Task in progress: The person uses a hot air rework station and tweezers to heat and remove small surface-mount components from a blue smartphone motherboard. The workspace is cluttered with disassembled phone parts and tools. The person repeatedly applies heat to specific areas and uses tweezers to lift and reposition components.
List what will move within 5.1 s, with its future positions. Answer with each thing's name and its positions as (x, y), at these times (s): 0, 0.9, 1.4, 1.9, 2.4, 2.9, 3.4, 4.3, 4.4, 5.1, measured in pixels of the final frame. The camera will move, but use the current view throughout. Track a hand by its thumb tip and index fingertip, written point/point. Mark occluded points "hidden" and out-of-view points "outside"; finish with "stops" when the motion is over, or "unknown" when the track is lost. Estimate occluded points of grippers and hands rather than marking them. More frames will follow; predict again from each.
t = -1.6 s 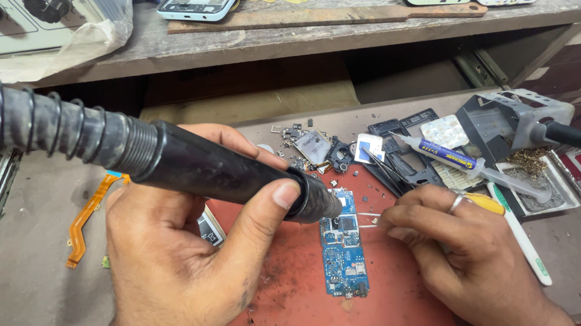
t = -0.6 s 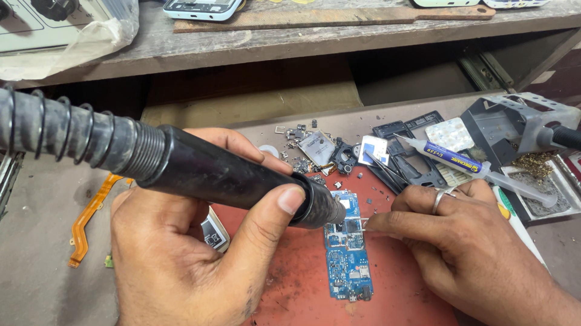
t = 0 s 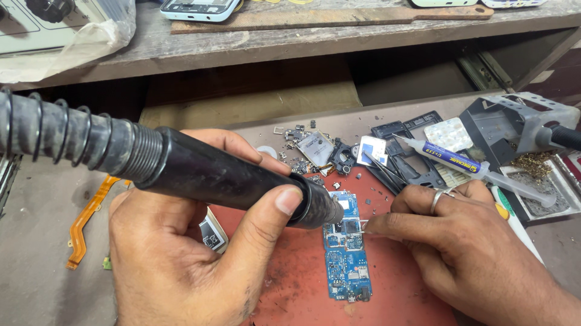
black hot air gun handpiece: (227, 179) (229, 180) (230, 181) (229, 181) (228, 183) (229, 182) (232, 184) (236, 184) (238, 184) (246, 188)
silver tweezers: (365, 225) (363, 223) (363, 225) (364, 225) (367, 224) (370, 225) (372, 223) (381, 225) stops
left hand: (285, 187)/(264, 159) (287, 190)/(266, 158) (287, 188)/(265, 158) (288, 191)/(264, 161) (288, 192)/(260, 157) (292, 192)/(263, 158) (294, 195)/(265, 158) (293, 193)/(269, 162) (295, 195)/(270, 161) (300, 201)/(273, 168)
right hand: (414, 240)/(378, 233) (415, 240)/(377, 232) (415, 243)/(374, 230) (415, 242)/(377, 232) (414, 244)/(377, 232) (410, 244)/(380, 237) (410, 243)/(386, 238) (405, 242)/(398, 234) stops

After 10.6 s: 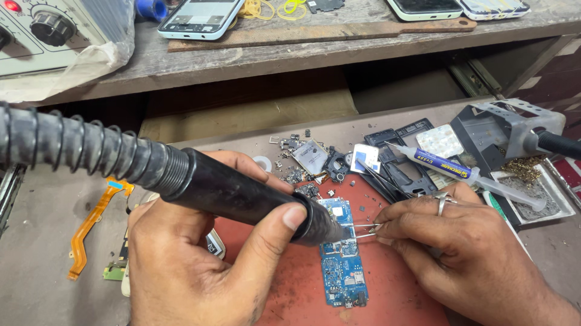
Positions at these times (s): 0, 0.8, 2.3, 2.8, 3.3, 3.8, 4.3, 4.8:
left hand: (291, 205)/(263, 174) (291, 204)/(266, 173) (293, 206)/(261, 176) (291, 208)/(260, 175) (301, 214)/(269, 184) (295, 205)/(265, 176) stops

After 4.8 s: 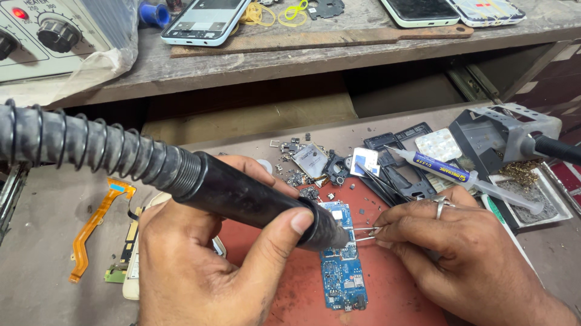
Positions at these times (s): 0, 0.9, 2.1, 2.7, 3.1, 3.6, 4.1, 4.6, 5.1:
black hot air gun handpiece: (251, 198) (253, 198) (244, 199) (246, 201) (238, 197) (236, 208) (235, 218) stops
silver tweezers: (374, 234) (374, 234) (372, 232) (373, 228) (376, 221) (383, 239) (380, 256) stops
blue phone motherboard: (341, 257) (341, 257) (341, 257) (342, 253) (337, 234) stops
left hand: (297, 210)/(266, 179) (299, 209)/(274, 184) (293, 210)/(265, 180) (295, 215)/(264, 187) (289, 210)/(267, 183) (290, 220)/(265, 190) (291, 230)/(266, 200) (291, 230)/(271, 204) (291, 232)/(268, 204)
right hand: (396, 249)/(389, 243) (397, 249)/(390, 244) (396, 249)/(387, 243) (397, 241)/(383, 234) (400, 238)/(391, 226) (412, 254)/(397, 240) (403, 268)/(396, 257) (396, 263)/(394, 249) (396, 267)/(394, 250)

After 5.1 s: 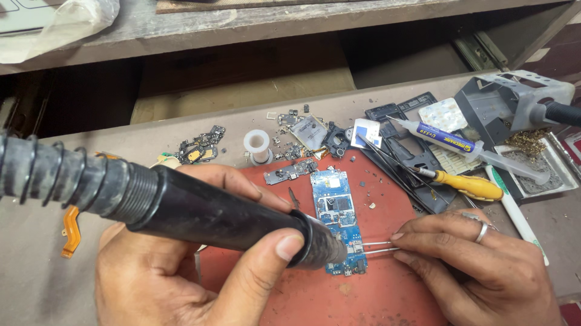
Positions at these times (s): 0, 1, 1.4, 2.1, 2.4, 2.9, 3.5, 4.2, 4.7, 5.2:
black hot air gun handpiece: (223, 216) (212, 217) (202, 216) (202, 221) (206, 226) (214, 221) (212, 213) (194, 201) (195, 203) (191, 200)
silver tweezers: (387, 246) (387, 246) (384, 247) (386, 246) (384, 246) (387, 241) (380, 200) (376, 276) (373, 255) (358, 239)
blue phone motherboard: (339, 223) (339, 223) (339, 223) (339, 223) (339, 223) (339, 223) (339, 223) (339, 223) (337, 210) (329, 196)
left hand: (289, 230)/(262, 196) (284, 227)/(250, 194) (273, 219)/(246, 194) (273, 221)/(245, 198) (259, 214)/(217, 187) (263, 215)/(220, 183) (277, 210)/(233, 179) (271, 200)/(234, 168) (269, 203)/(230, 169) (268, 202)/(224, 163)
right hand: (403, 258)/(402, 241) (403, 259)/(403, 241) (402, 258)/(404, 240) (403, 259)/(403, 241) (400, 256)/(400, 240) (405, 255)/(406, 240) (401, 213)/(399, 198) (401, 281)/(393, 273) (403, 266)/(392, 254) (388, 250)/(375, 241)

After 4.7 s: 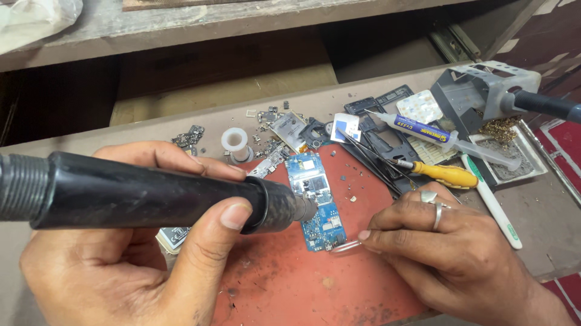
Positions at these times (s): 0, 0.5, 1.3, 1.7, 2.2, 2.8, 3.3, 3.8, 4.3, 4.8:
black hot air gun handpiece: (160, 197) (155, 194) (166, 189) (163, 191) (170, 190) (172, 189) (170, 186) (175, 190) (170, 193) (169, 190)
silver tweezers: (353, 245) (338, 230) (345, 204) (344, 206) stops
blue phone motherboard: (315, 202) (306, 188) (298, 204) stops
left hand: (238, 195)/(196, 162) (236, 194)/(189, 156) (238, 193)/(204, 156) (234, 196)/(196, 159) (239, 198)/(206, 163) (239, 196)/(211, 165) (237, 197)/(207, 164) (246, 201)/(208, 168) (241, 202)/(207, 169) (238, 202)/(200, 166)
right hand: (383, 254)/(371, 243) (368, 239)/(354, 231) (364, 213)/(354, 200) (372, 214)/(360, 204) (364, 218)/(359, 207) stops

